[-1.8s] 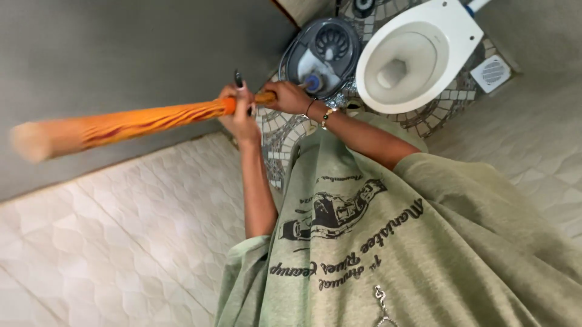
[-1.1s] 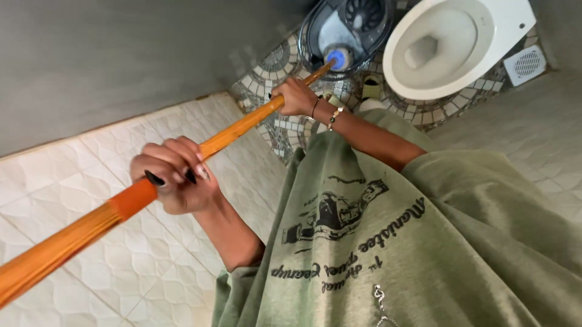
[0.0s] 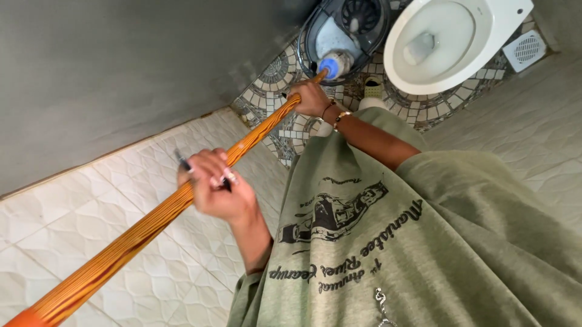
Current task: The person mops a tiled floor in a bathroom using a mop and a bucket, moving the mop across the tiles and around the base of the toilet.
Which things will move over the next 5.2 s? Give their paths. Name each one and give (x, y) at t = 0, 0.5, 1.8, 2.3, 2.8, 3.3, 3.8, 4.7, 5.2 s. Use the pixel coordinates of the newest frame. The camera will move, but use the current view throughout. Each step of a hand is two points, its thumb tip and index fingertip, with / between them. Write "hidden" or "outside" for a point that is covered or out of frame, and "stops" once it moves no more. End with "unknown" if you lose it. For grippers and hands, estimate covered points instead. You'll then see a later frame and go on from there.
string mop with orange wood-grain handle: (251, 139) (242, 136) (270, 76) (275, 73) (270, 64) (267, 90) (263, 93) (245, 94) (268, 110)
left hand: (192, 168)/(207, 183) (127, 193)/(154, 211) (230, 86)/(224, 94) (235, 73)/(240, 91) (216, 51)/(229, 70) (218, 114)/(235, 113) (219, 90)/(232, 109) (180, 99)/(196, 108) (259, 120)/(251, 122)
right hand: (296, 101)/(292, 99) (288, 104)/(284, 99) (288, 58)/(299, 54) (287, 77)/(280, 63) (260, 58)/(273, 57) (279, 99)/(288, 90) (263, 85)/(279, 85) (266, 93)/(265, 78) (293, 100)/(297, 97)

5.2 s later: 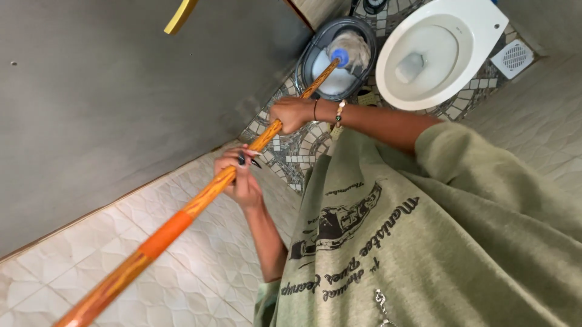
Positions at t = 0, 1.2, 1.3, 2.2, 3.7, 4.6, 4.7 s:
string mop with orange wood-grain handle: (256, 145) (258, 147) (261, 142) (302, 104) (277, 135) (258, 152) (255, 156)
left hand: (245, 160)/(238, 163) (179, 195)/(194, 206) (187, 186)/(202, 200) (257, 122)/(267, 134) (202, 187)/(218, 197) (165, 226)/(183, 235) (161, 233)/(180, 242)
right hand: (281, 130)/(285, 127) (314, 63)/(296, 56) (315, 58)/(299, 56) (325, 40)/(331, 49) (320, 66)/(320, 73) (310, 82)/(307, 85) (306, 83)/(304, 86)

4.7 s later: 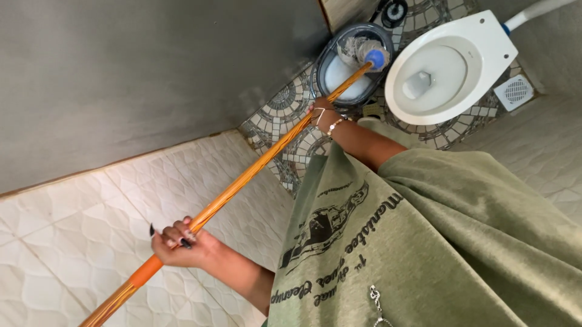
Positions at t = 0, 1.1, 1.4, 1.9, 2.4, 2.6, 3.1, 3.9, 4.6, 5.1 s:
string mop with orange wood-grain handle: (256, 167) (246, 146) (252, 147) (259, 152) (260, 151) (266, 158) (262, 160) (262, 155) (278, 154) (287, 134)
left hand: (152, 235)/(170, 247) (91, 303)/(101, 307) (85, 306)/(114, 303) (131, 268)/(151, 274) (133, 271)/(158, 264) (167, 257)/(184, 266) (108, 317)/(129, 301) (148, 311)/(173, 289) (180, 267)/(205, 242) (238, 202)/(233, 209)
right hand: (317, 100)/(315, 103) (284, 93)/(282, 97) (288, 89)/(289, 95) (304, 93)/(300, 96) (314, 80)/(317, 89) (315, 81)/(318, 89) (312, 95)/(314, 105) (320, 74)/(320, 84) (337, 79)/(332, 87) (340, 68)/(337, 74)

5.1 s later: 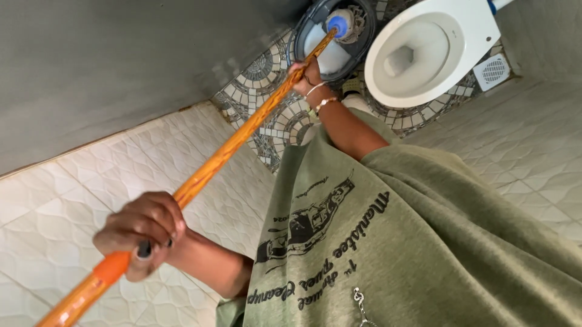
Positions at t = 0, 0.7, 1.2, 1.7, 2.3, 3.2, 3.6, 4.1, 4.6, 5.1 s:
string mop with orange wood-grain handle: (238, 138) (253, 122) (278, 98) (287, 83) (296, 72) (256, 102) (240, 108) (235, 112) (246, 114) (266, 102)
left hand: (144, 246)/(144, 248) (181, 157)/(199, 167) (255, 117)/(234, 140) (272, 92)/(248, 114) (273, 81)/(252, 98) (181, 119)/(193, 112) (121, 159)/(147, 163) (154, 163)/(166, 165) (152, 166)/(171, 162) (212, 118)/(213, 141)
right hand: (308, 53)/(304, 61) (313, 38)/(312, 49) (325, 30)/(324, 44) (323, 33)/(326, 48) (327, 33)/(331, 43) (310, 32)/(316, 42) (312, 34)/(314, 44) (300, 42)/(297, 50) (305, 46)/(298, 58) (313, 41)/(315, 45)

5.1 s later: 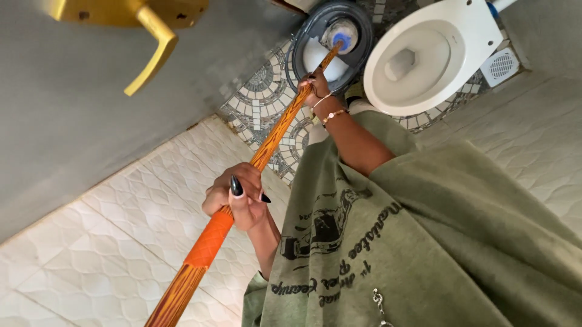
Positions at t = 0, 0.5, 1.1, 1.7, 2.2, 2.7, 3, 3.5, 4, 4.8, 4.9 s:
string mop with orange wood-grain handle: (273, 139) (282, 112) (284, 107) (289, 123) (254, 154) (236, 189) (224, 208) (203, 249) (255, 167) (260, 134) (260, 131)
left hand: (235, 188)/(236, 202) (269, 132)/(263, 156) (277, 121)/(266, 142) (275, 160)/(268, 178) (212, 222)/(213, 230) (163, 314)/(168, 318) outside outside (246, 156)/(253, 156) (282, 107)/(277, 109) (283, 105)/(277, 107)
right hand: (309, 67)/(311, 72) (318, 51)/(318, 62) (313, 50)/(315, 56) (322, 47)/(316, 57) (283, 80)/(285, 83) (270, 103)/(272, 107) (241, 131)/(245, 134) (198, 201)/(202, 203) (188, 192)/(181, 190) (279, 111)/(292, 122) (279, 95)/(299, 108)

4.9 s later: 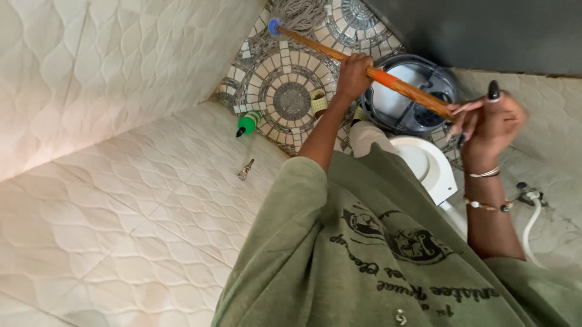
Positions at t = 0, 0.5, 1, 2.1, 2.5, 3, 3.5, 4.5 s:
string mop with orange wood-grain handle: (360, 67) (358, 58) (337, 62) (371, 10) (424, 46) (338, 74) (329, 61) (401, 75)
left hand: (375, 72)/(370, 67) (380, 65)/(371, 65) (354, 72)/(351, 67) (392, 26)/(381, 9) (436, 61)/(436, 56) (347, 83)/(345, 80) (340, 63)/(338, 58) (402, 83)/(405, 83)
right hand: (494, 92)/(469, 115) (505, 71)/(481, 96) (476, 44)/(460, 73) (488, 81)/(460, 99) outside/(549, 124) (514, 78)/(485, 87) (476, 63)/(437, 102) (564, 150)/(543, 153)

